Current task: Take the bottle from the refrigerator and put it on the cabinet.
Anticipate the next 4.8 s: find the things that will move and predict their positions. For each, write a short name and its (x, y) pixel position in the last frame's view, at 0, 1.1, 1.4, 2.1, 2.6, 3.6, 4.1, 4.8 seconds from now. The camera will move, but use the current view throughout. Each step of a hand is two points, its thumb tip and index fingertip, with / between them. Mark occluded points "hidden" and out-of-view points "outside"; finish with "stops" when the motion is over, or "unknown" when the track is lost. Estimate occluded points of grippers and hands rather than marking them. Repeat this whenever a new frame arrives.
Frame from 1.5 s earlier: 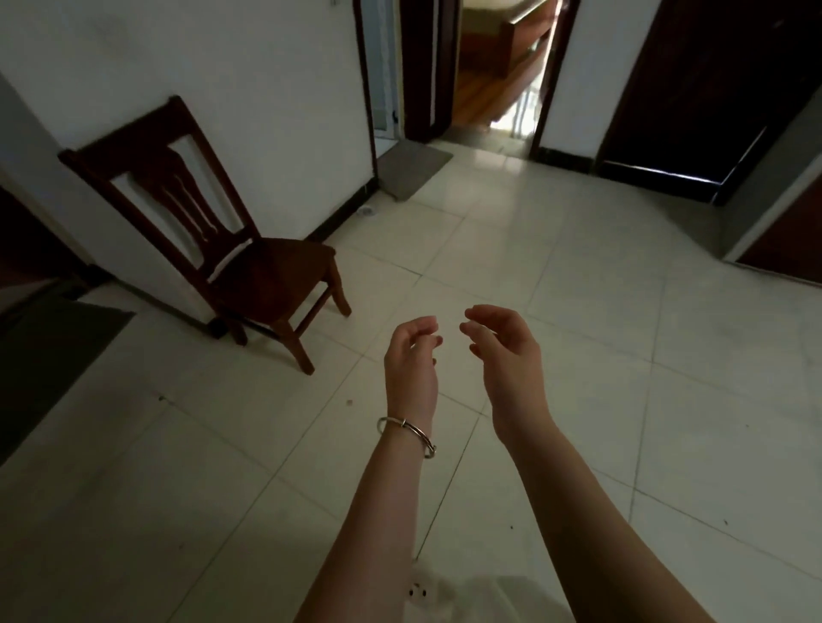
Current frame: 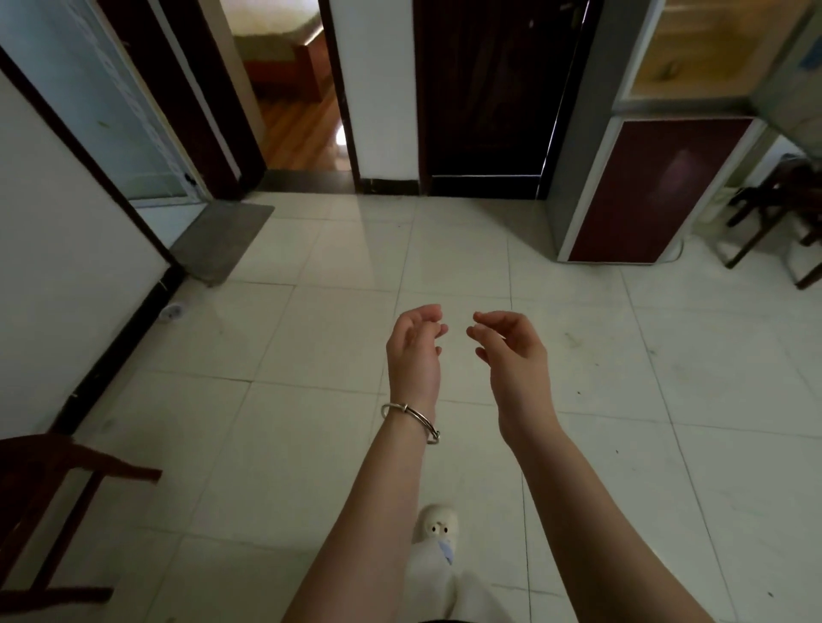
left hand: (434, 325)/(445, 312) (582, 133)/(591, 123) (615, 117)/(626, 105) (633, 55)/(642, 45) (652, 48)/(661, 38) (743, 31)/(752, 22) (770, 39)/(779, 30) (801, 62)/(813, 51)
right hand: (475, 327)/(477, 319) (610, 129)/(615, 120) (643, 116)/(648, 109) (652, 53)/(659, 45) (670, 45)/(676, 38) (759, 31)/(765, 25) (792, 41)/(798, 40) (816, 71)/outside

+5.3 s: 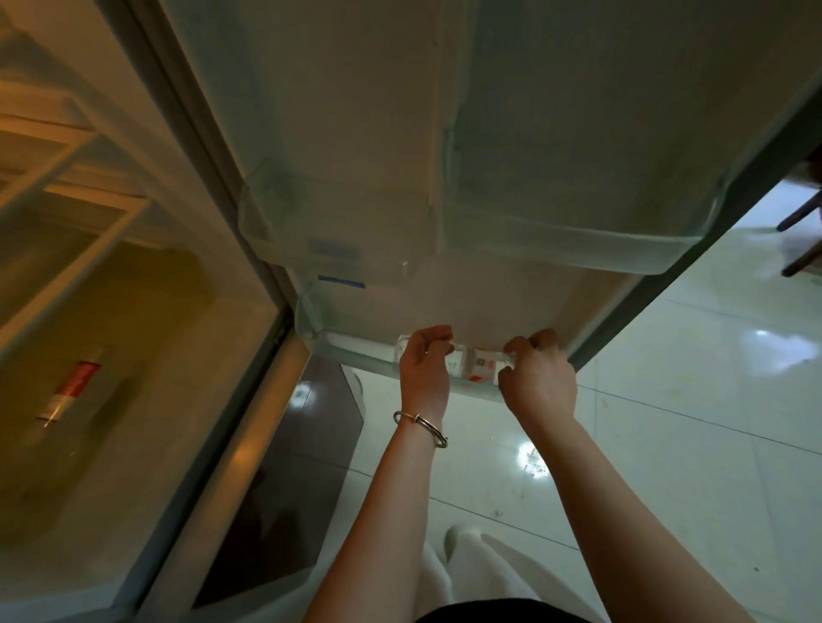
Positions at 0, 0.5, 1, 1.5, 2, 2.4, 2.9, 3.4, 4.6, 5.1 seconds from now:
clear plastic bottle with white cap: (470, 364) (470, 364) (470, 362) (466, 365) (454, 362) (424, 341) (413, 355) (385, 380) (299, 540) (366, 549)
left hand: (444, 343)/(452, 329) (438, 340)/(446, 325) (433, 335)/(441, 320) (422, 338)/(429, 323) (407, 330)/(414, 316) (385, 339)/(393, 322) (337, 355)/(344, 339) (313, 392)/(324, 377) (207, 555)/(201, 536) (261, 591)/(258, 580)
right hand: (514, 373)/(511, 350) (525, 371)/(519, 361) (515, 362)/(513, 357) (517, 368)/(513, 366) (513, 355)/(508, 342) (431, 348)/(451, 312) (386, 332)/(410, 302) (363, 362)/(396, 332) (235, 593)/(257, 501) (349, 600)/(336, 523)

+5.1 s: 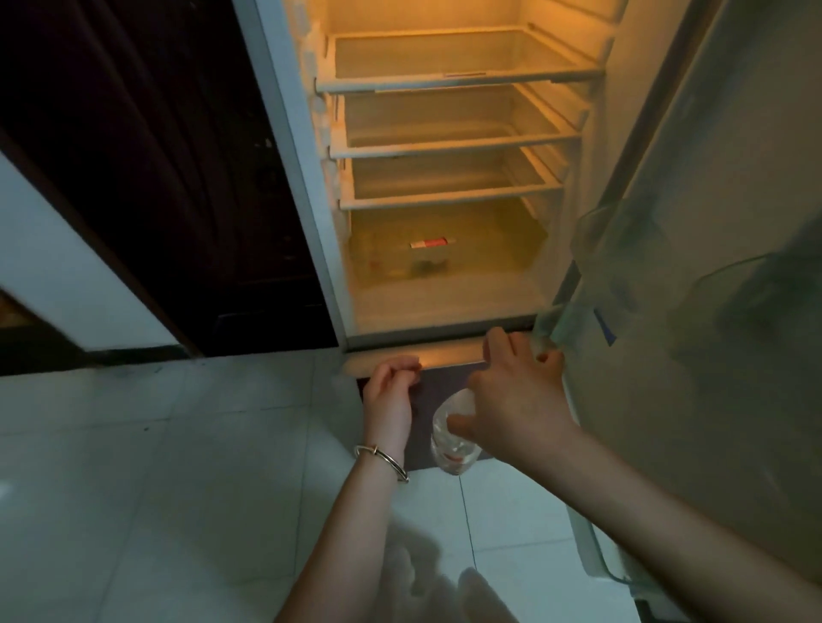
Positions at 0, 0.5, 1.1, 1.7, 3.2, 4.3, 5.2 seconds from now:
clear plastic bottle with white cap: (453, 434) (443, 453) (215, 577) outside hidden hidden hidden
left hand: (411, 374)/(420, 363) (384, 410)/(395, 401) (145, 552)/(139, 550) outside unknown
right hand: (439, 411)/(468, 389) (426, 435)/(450, 409) (171, 564)/(228, 512) outside unknown

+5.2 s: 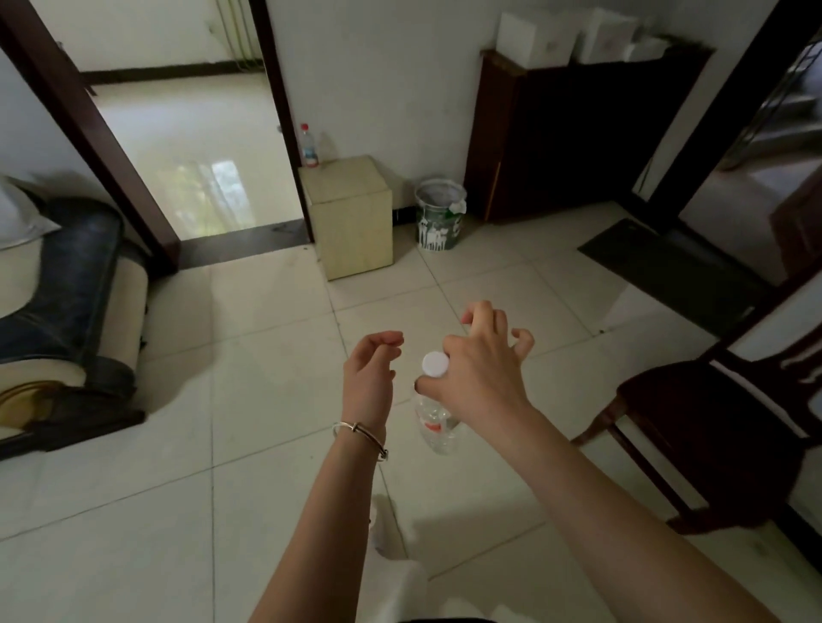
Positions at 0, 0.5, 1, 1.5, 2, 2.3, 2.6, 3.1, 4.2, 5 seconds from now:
clear plastic bottle with white cap: (437, 411) (361, 279) (353, 229) (364, 175) (344, 149) (327, 125) (323, 123) (332, 112) (330, 129) (327, 149)
left hand: (392, 350)/(405, 338) (321, 215)/(331, 203) (318, 159)/(325, 148) (331, 118)/(337, 106) (315, 98)/(320, 88) (299, 82)/(303, 75) (296, 78)/(300, 72) (309, 67)/(312, 60) (303, 84)/(306, 77) (299, 99)/(301, 93)
right hand: (416, 373)/(442, 357) (338, 230)/(362, 226) (332, 170)/(350, 169) (346, 120)/(359, 119) (327, 96)/(340, 98) (308, 75)/(322, 76) (305, 72)/(318, 73) (317, 66)/(328, 68) (322, 97)/(327, 97) (318, 120)/(325, 122)

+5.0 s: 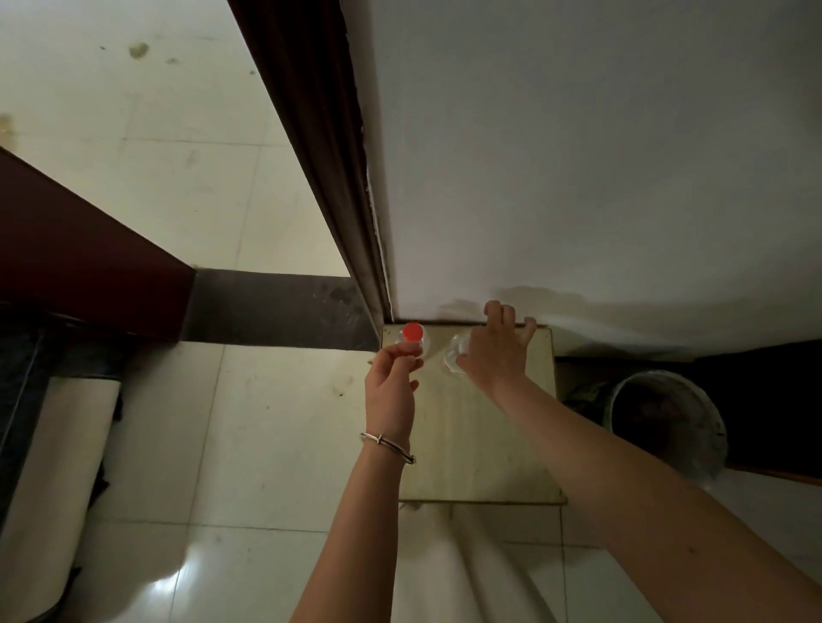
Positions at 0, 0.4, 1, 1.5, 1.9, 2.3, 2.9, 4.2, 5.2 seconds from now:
left hand: (410, 358)/(423, 348) (410, 359)/(424, 349) (443, 355)/(459, 348) (573, 398)/(604, 397) (781, 525)/outside outside unknown
right hand: (456, 350)/(475, 351) (454, 342)/(471, 342) (475, 353)/(498, 325) (598, 401)/(630, 377) outside outside unknown

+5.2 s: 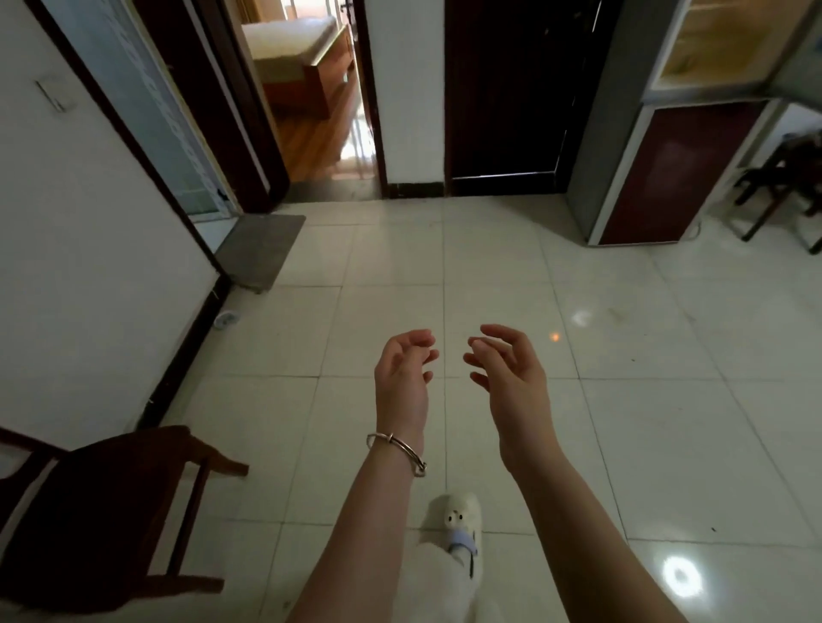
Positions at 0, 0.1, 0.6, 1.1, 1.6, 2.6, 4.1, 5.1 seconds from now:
left hand: (423, 348)/(436, 335) (447, 314)/(458, 301) (537, 193)/(548, 180) (623, 145)/(637, 133) (685, 97)/(698, 88) (672, 44)/(682, 34) outside (711, 20)/(716, 13)
right hand: (475, 342)/(476, 328) (494, 306)/(495, 294) (571, 181)/(572, 171) (659, 126)/(659, 119) (714, 86)/(715, 80) (696, 37)/(698, 32) outside (721, 26)/(719, 25)

